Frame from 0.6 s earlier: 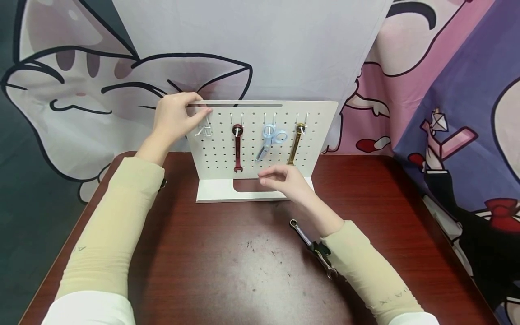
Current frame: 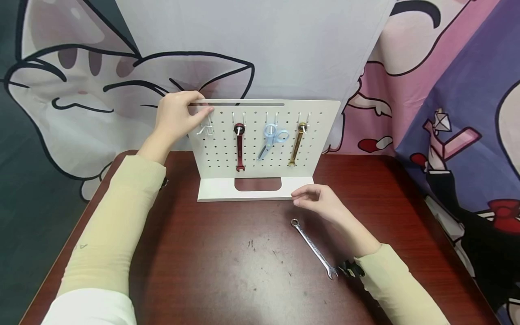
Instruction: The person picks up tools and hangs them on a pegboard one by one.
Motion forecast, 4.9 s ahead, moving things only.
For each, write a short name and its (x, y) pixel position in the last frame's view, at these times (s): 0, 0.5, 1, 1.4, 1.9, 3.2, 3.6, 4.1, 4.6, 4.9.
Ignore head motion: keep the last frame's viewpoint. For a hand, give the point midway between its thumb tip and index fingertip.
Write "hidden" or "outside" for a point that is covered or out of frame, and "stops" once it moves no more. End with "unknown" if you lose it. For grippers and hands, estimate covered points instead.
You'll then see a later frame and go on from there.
silver combination wrench: (314, 248) (314, 248) (314, 248) (314, 248) (314, 247) (317, 244) (315, 241) (302, 224) (284, 211) (272, 206)
right hand: (293, 200) (302, 217) (304, 232) (305, 238) (305, 238) (305, 237) (301, 236) (292, 218) (275, 205) (265, 199)

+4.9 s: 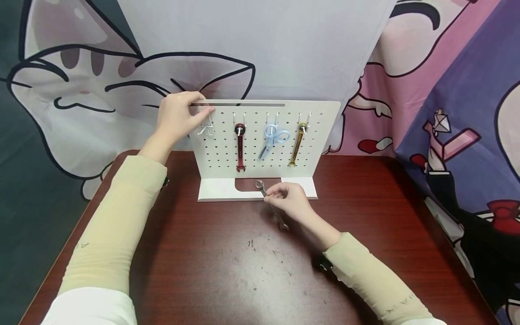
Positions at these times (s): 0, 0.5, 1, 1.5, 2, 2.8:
silver combination wrench: (272, 206) (253, 193) (232, 181) (211, 166) (208, 160) hidden
right hand: (265, 199) (249, 185) (228, 172) (205, 156) (203, 148) unknown

